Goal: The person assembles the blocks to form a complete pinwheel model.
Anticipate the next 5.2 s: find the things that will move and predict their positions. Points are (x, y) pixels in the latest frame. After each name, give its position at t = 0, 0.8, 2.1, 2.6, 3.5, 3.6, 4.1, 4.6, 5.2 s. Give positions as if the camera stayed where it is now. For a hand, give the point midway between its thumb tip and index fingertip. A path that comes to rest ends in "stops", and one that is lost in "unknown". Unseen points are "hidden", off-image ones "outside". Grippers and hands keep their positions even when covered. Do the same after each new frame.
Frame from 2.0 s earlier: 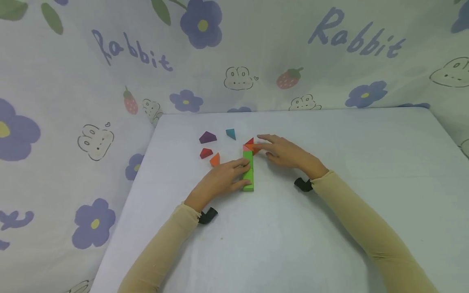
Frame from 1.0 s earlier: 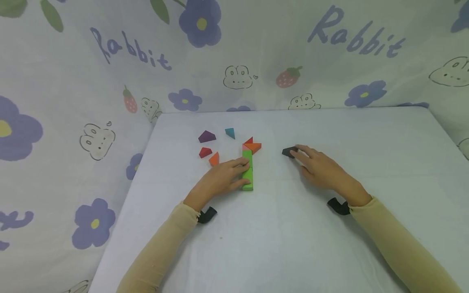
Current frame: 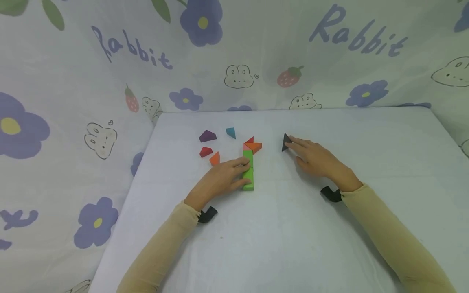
dark gray block: (286, 142) (270, 130) (253, 129) (249, 133) stops
right hand: (289, 151) (271, 138) (254, 133) (250, 137) (248, 141) stops

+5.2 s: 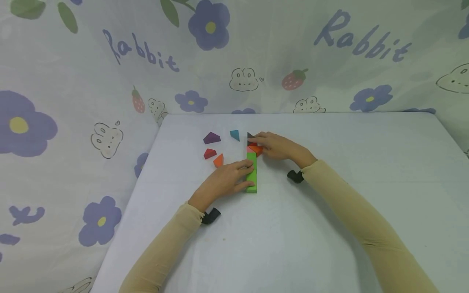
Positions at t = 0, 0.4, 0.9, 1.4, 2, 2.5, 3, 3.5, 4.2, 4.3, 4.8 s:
teal block: (235, 134) (235, 134) (235, 134) (235, 134) (236, 136) (238, 136) (237, 138) (238, 139) (242, 141) stops
left hand: (250, 178) (250, 178) (247, 171) (226, 139) (231, 138) (233, 138) (232, 138) (231, 138) (236, 141) stops
right hand: (252, 144) (255, 144) (265, 165) (253, 193) stops

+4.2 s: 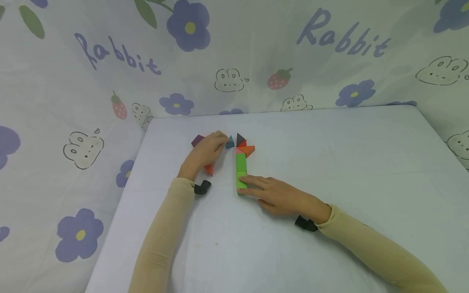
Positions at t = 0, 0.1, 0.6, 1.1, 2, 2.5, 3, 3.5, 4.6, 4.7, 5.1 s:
purple block: (199, 141) (199, 141) (199, 141) (199, 141) (199, 141) (199, 141) (199, 141) (200, 141) (211, 145) (213, 146) (222, 148)

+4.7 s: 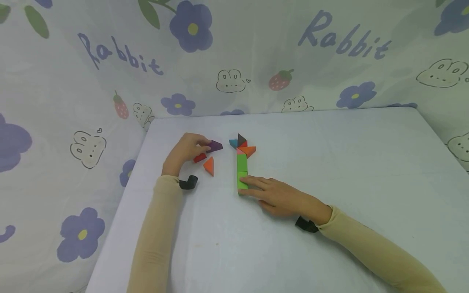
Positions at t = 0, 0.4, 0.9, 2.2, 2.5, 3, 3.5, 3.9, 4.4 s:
purple block: (214, 146) (223, 148) (225, 149) (228, 146) stops
left hand: (204, 146) (213, 149) (218, 150) (221, 147) (221, 146) (221, 145) (222, 146) (221, 146) (213, 141)

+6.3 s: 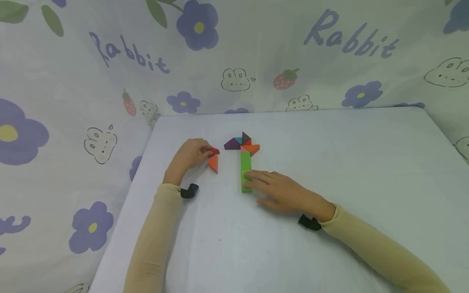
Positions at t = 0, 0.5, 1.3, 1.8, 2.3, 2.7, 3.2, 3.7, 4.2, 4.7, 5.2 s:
red block: (213, 151) (214, 151) (220, 152) (227, 152) (231, 151) (234, 149) stops
orange block: (213, 164) (213, 164) (213, 164) (213, 164) (213, 164) (213, 164) (213, 164) (213, 164) (213, 164) (217, 164) (229, 163)
left hand: (206, 154) (206, 154) (211, 152) (218, 154) (220, 155) (222, 154) (223, 154) (223, 154) (213, 149) (208, 166) (220, 165)
right hand: (246, 194) (242, 176) stops

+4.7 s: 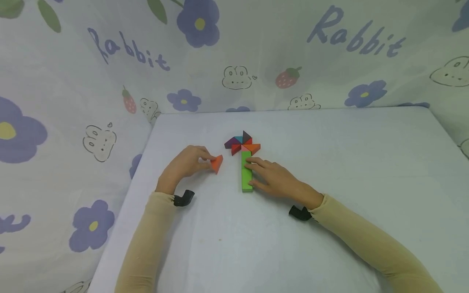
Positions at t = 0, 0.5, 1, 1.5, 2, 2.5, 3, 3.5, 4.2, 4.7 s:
orange block: (217, 164) (229, 163) (233, 162) (235, 160) (239, 157) stops
left hand: (209, 165) (221, 164) (225, 168) (227, 172) (230, 168) (231, 165) stops

